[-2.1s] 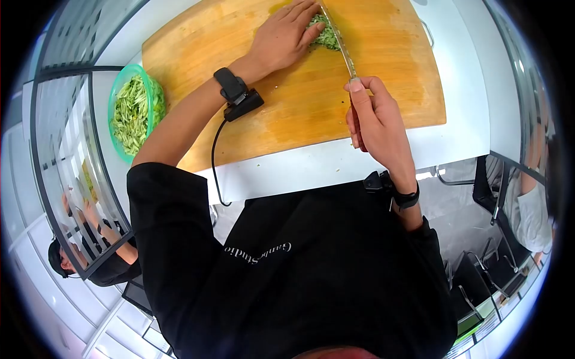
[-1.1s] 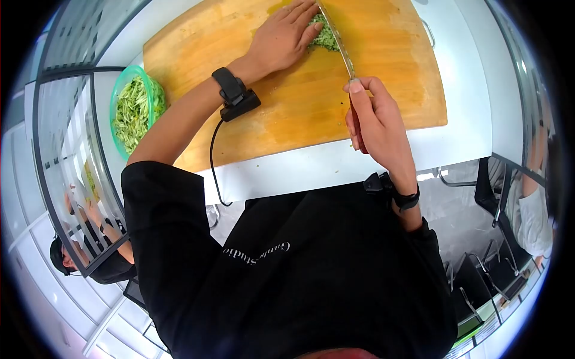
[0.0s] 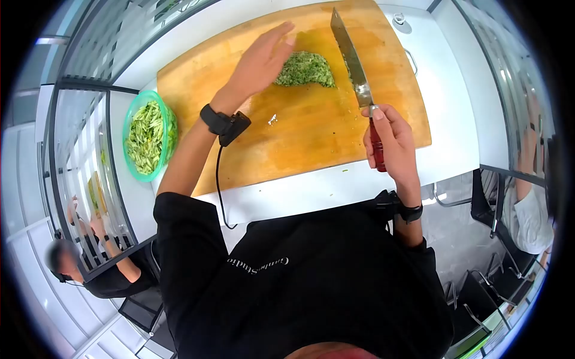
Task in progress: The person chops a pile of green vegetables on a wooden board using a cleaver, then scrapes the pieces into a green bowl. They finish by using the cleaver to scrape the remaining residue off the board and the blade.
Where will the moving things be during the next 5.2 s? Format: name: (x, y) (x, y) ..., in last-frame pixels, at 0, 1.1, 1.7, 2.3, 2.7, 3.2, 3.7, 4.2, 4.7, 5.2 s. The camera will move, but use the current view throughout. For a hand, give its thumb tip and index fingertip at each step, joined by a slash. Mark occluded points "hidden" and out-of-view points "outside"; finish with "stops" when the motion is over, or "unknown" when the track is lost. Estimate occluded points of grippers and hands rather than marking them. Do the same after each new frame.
steel cleaver with red handle: (353, 65) (387, 74) (394, 75) (351, 73) (328, 74) (317, 64) (339, 31) (331, 46) (311, 59) (364, 90)
pile of chopped green vegetables: (305, 69) (305, 69) (305, 69) (296, 69) (296, 68) (294, 65) (294, 75) (294, 75) (294, 75) (304, 81)
left hand: (290, 42)/(291, 26) (218, 47)/(242, 40) (216, 49)/(237, 44) (285, 80)/(280, 55) (287, 78)/(286, 57) (276, 64)/(275, 52) (247, 54)/(252, 50) (237, 54)/(244, 51) (241, 57)/(246, 52) (289, 50)/(291, 43)
right hand: (375, 110)/(363, 116) (412, 110)/(398, 116) (423, 105)/(408, 114) (388, 100)/(375, 113) (355, 97)/(345, 112) (349, 99)/(344, 107) (374, 62)/(382, 61) (374, 71)/(379, 71) (357, 74)/(364, 76) (385, 128)/(371, 136)

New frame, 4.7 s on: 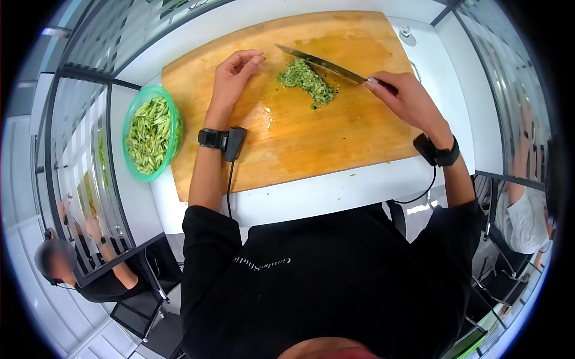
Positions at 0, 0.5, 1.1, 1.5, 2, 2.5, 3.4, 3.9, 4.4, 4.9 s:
steel cleaver with red handle: (328, 66) (375, 99) (333, 97) (327, 96) (280, 78) (133, 125) (144, 107) (140, 124) (146, 120) (327, 51)
pile of chopped green vegetables: (307, 80) (316, 87) (319, 90) (316, 86) (267, 72) (139, 134) hidden hidden hidden (151, 137)
left hand: (256, 58)/(260, 53) (307, 55)/(305, 49) (314, 67)/(308, 56) (309, 63)/(307, 53) (247, 47)/(250, 36) (114, 123)/(118, 111) (138, 107)/(130, 95) (135, 118)/(115, 118) (143, 125)/(117, 121) (137, 129)/(139, 120)
right hand: (372, 83)/(376, 85) (393, 135)/(379, 143) (339, 129)/(328, 140) (334, 124)/(321, 135) (291, 106)/(280, 121) (149, 141)/(167, 144) (161, 124)/(175, 142) (159, 133)/(163, 149) (165, 128)/(168, 146) (353, 76)/(359, 69)

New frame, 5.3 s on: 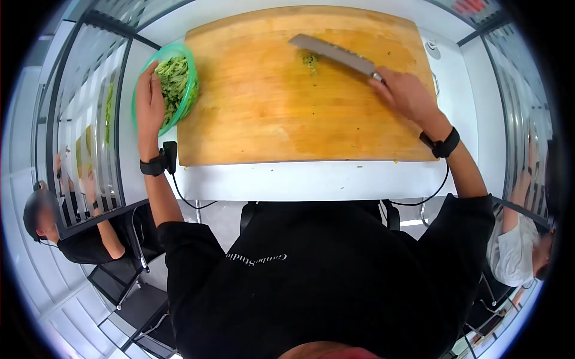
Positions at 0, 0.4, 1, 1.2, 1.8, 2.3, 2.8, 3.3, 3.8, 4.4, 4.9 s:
steel cleaver with red handle: (338, 56) (335, 63) (296, 128) (325, 87) (426, 102) (362, 91) (321, 87) (284, 72) (157, 62) (168, 49) (285, 107)
left hand: (155, 75)/(158, 63) (155, 75)/(156, 64) (165, 73)/(165, 57) (189, 72)/(191, 56) (288, 59)/(288, 45) (314, 63)/(314, 48) (309, 60)/(311, 46) (257, 43)/(264, 29) (115, 56)/(127, 41) (138, 51)/(139, 40) (162, 45)/(167, 27)
right hand: (374, 82)/(382, 76) (378, 101)/(381, 108) (340, 138)/(343, 149) (363, 113)/(362, 126) (441, 134)/(428, 143) (379, 124)/(368, 140) (329, 117)/(323, 140) (293, 102)/(280, 122) (170, 80)/(184, 98) (188, 69)/(195, 94) (326, 131)/(332, 149)

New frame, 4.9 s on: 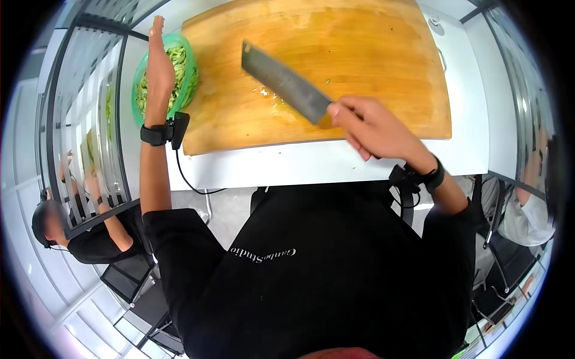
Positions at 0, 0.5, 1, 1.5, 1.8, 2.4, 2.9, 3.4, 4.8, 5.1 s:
steel cleaver with red handle: (287, 84) (312, 78) (339, 72) (334, 69) (277, 83) (230, 102) (344, 54) (376, 59) (373, 26) (360, 5)
left hand: (154, 35)/(159, 17) (166, 28)/(179, 9) (174, 26)/(193, 6) (187, 17)/(210, 0) (177, 20)/(203, 2) (151, 40)/(183, 14) (229, 31)/(246, 22) (284, 32)/(292, 22) (298, 27)/(306, 16) (281, 28)/(290, 13)
right hand: (334, 106)/(341, 126) (346, 111)/(349, 131) (367, 113)/(364, 133) (359, 109)/(352, 125) (311, 106)/(306, 118) (258, 121)/(261, 137) (371, 94)/(361, 107) (399, 98)/(391, 110) (396, 52)/(404, 55) (390, 36)/(398, 41)

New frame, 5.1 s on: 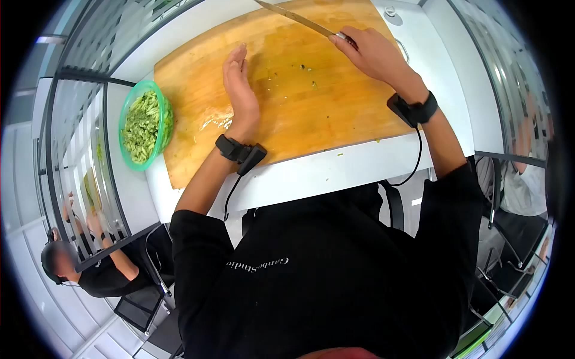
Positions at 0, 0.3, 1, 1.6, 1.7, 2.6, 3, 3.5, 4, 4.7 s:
steel cleaver with red handle: (301, 20) (299, 62) (380, 80) (267, 156) (276, 145) (244, 138) (242, 108) (256, 82) (223, 98) (207, 108)
left hand: (232, 62)/(240, 44) (206, 68)/(215, 51) unknown
right hand: (334, 43)/(347, 45) (346, 72)/(356, 70) (389, 127)/(391, 137) (316, 175)/(320, 182) (322, 164)/(324, 172) (290, 155)/(297, 162) (276, 133)/(282, 151) (275, 108)/(281, 119) (243, 126)/(257, 132) (227, 131)/(236, 134)

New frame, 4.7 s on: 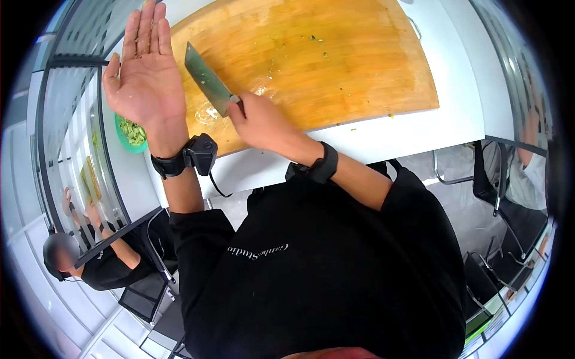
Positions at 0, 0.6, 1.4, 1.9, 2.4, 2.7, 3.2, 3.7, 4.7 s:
steel cleaver with red handle: (208, 81) (234, 83) (369, 35) (387, 50) (324, 57) (317, 56) (155, 59) (121, 82) (294, 89)
right hand: (231, 104)/(241, 108) (265, 99)/(268, 112) (404, 75)/(391, 87) (405, 85)/(394, 101) (331, 93)/(332, 115) (318, 93)/(314, 113) (170, 85)/(182, 106) (143, 101)/(161, 104) (345, 102)/(355, 119)

